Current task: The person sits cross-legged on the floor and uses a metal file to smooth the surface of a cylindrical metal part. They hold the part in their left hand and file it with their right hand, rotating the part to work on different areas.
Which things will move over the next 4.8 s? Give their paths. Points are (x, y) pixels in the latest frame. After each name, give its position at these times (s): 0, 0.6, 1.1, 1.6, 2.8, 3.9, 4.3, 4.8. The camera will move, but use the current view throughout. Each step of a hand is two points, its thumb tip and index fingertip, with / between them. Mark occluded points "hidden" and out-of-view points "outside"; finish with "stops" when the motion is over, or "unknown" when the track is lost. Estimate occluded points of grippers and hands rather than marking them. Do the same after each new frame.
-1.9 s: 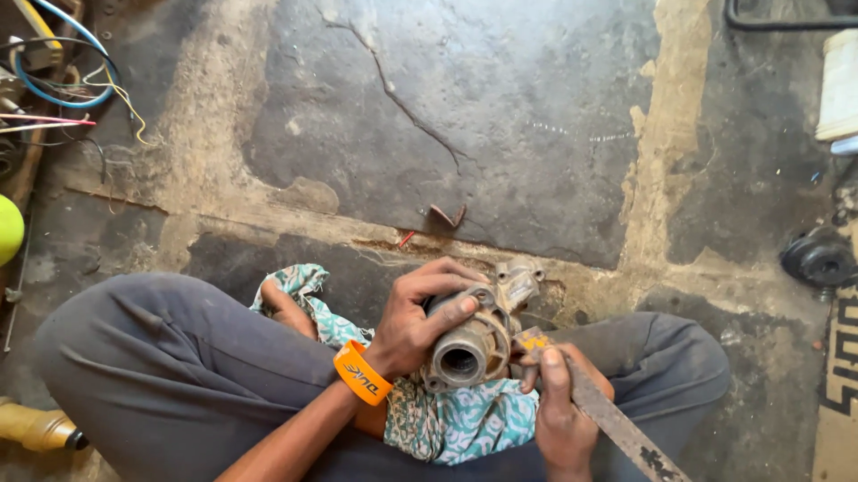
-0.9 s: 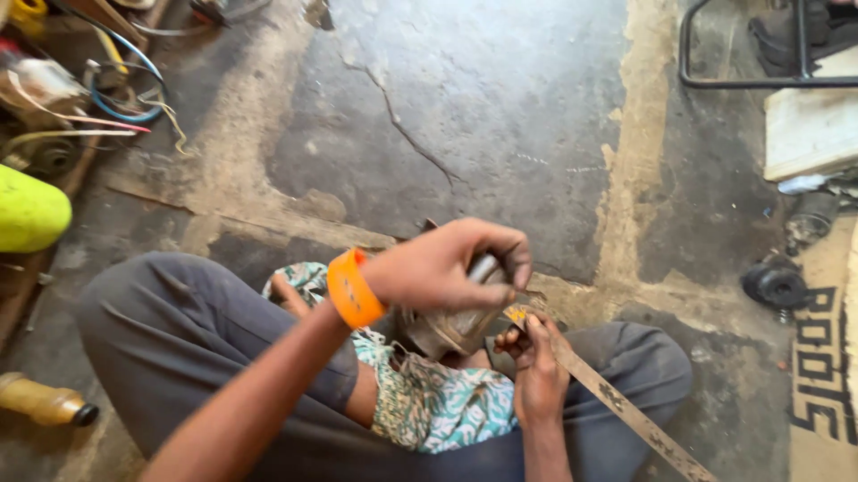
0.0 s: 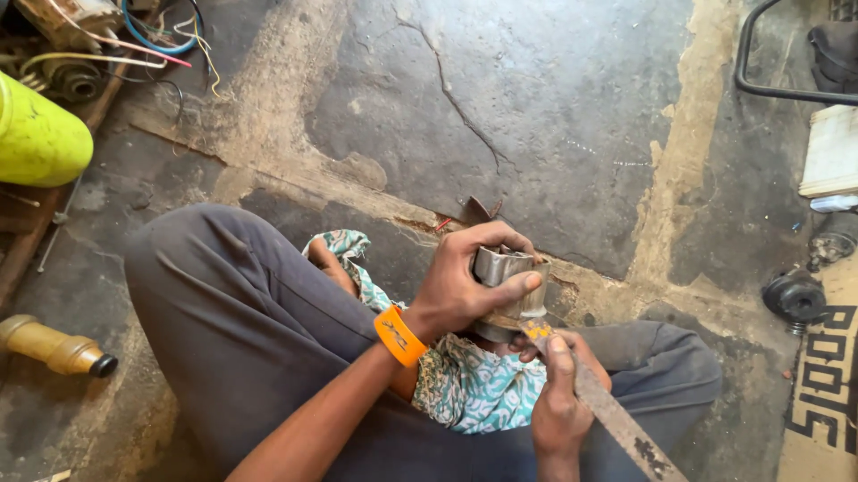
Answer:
grey cylindrical metal housing: (509, 292) (520, 303) (526, 311) (509, 305) (505, 304) (511, 312) stops
flat metal file blade with yellow tip: (607, 407) (593, 419) (599, 427) (606, 419) (607, 406) (586, 412) (590, 410) (580, 411)
left hand: (536, 279)/(530, 256) (562, 314)/(529, 260) (549, 354)/(538, 271) (531, 312)/(523, 270) (506, 284)/(507, 270) (511, 293)/(514, 283) stops
right hand: (557, 341)/(533, 337) (569, 348)/(546, 346) (560, 341)/(540, 345) (570, 348)/(545, 348) (574, 345)/(551, 347) (567, 354)/(557, 345) (568, 351)/(550, 355) (560, 355)/(546, 351)

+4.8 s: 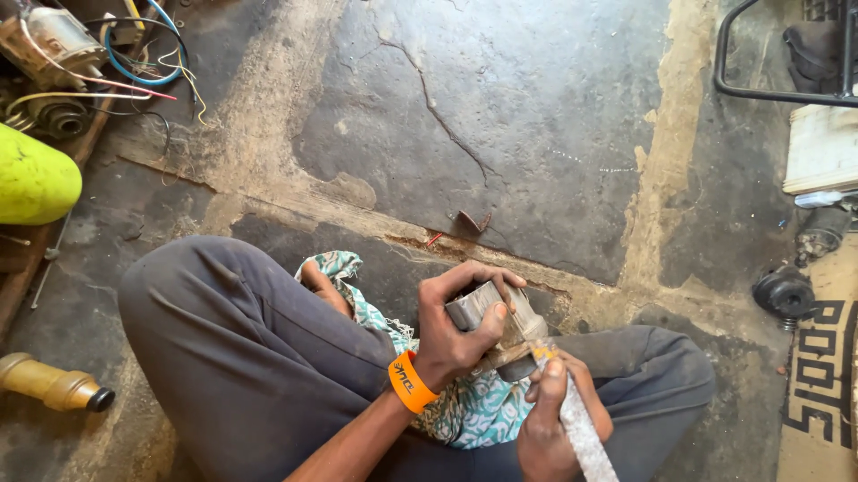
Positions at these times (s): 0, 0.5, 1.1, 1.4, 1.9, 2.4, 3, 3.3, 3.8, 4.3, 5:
left hand: (498, 306)/(502, 296) (498, 308)/(502, 295) (499, 303)/(505, 293) (500, 301)/(505, 293) (503, 301)/(506, 293) (503, 298)/(505, 292) (506, 296)/(506, 290) (507, 294)/(507, 288) (510, 296)/(509, 288) (511, 298)/(511, 285) (527, 310)/(526, 288)

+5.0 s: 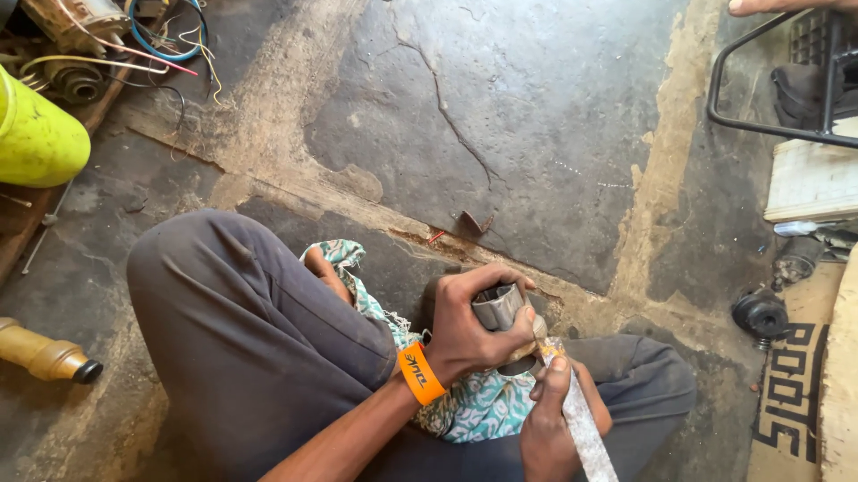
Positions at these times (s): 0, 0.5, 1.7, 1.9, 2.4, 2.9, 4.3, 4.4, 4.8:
flat metal file blade with yellow tip: (579, 418) (571, 422) (570, 420) (551, 428) (578, 417) (562, 423) stops
right hand: (555, 362)/(535, 375) (549, 367)/(531, 365) (550, 367)/(530, 366) (526, 374)/(512, 374) (556, 359)/(537, 366) (549, 369)/(534, 359) (551, 375)/(529, 380) stops

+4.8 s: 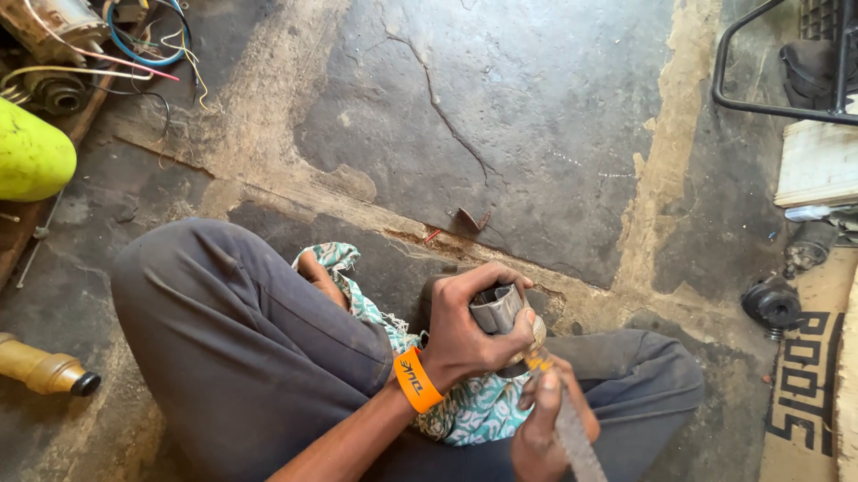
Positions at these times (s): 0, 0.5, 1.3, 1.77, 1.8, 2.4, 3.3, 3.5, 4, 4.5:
grey cylindrical metal housing: (507, 324) (506, 322) (507, 322) (505, 323) (506, 322) (505, 324) (495, 353) (497, 348) (514, 322) (490, 352)
flat metal file blade with yellow tip: (568, 423) (569, 426) (566, 423) (564, 424) (569, 421) (564, 427) (592, 412) (583, 425) (571, 437) (589, 422)
left hand: (526, 312)/(521, 289) (526, 311)/(519, 289) (524, 309)/(519, 288) (521, 311)/(518, 286) (521, 311)/(518, 286) (521, 316)/(519, 291) (513, 370)/(503, 340) (506, 349)/(505, 346) (521, 306)/(522, 319) (505, 371)/(497, 337)
right hand: (551, 375)/(533, 374) (551, 368)/(531, 377) (552, 366)/(530, 373) (555, 368)/(532, 373) (554, 367)/(532, 374) (544, 377)/(531, 365) (559, 370)/(542, 383) (555, 386)/(539, 404) (540, 397)/(528, 423) (537, 360)/(519, 372)

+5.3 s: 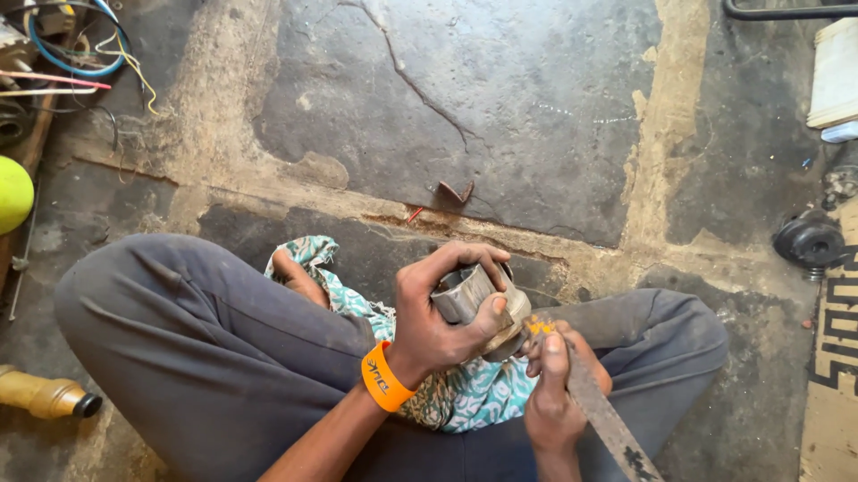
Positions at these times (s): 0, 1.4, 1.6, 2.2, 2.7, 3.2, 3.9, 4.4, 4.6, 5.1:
grey cylindrical metal housing: (484, 307) (485, 302) (484, 302) (490, 300) (491, 301) (491, 299) (490, 298) (491, 300) (494, 299) (507, 290)
flat metal file blade with yellow tip: (597, 407) (571, 396) (564, 400) (580, 394) (574, 401) (575, 401) (576, 398) (567, 410) (561, 419) (598, 403)
left hand: (500, 299)/(493, 270) (503, 292)/(497, 264) (507, 293)/(503, 260) (513, 294)/(502, 259) (512, 295)/(502, 257) (515, 293)/(504, 257) (518, 292)/(503, 258) (522, 295)/(506, 263) (524, 291)/(506, 260) (540, 281)/(514, 249)
right hand: (555, 340)/(535, 346) (545, 339)/(527, 354) (541, 342)/(528, 360) (553, 332)/(535, 345) (545, 340)/(523, 355) (545, 338)/(523, 349) (552, 339)/(534, 345) (536, 357)/(526, 345) (527, 362)/(519, 357) (561, 342)/(543, 369)

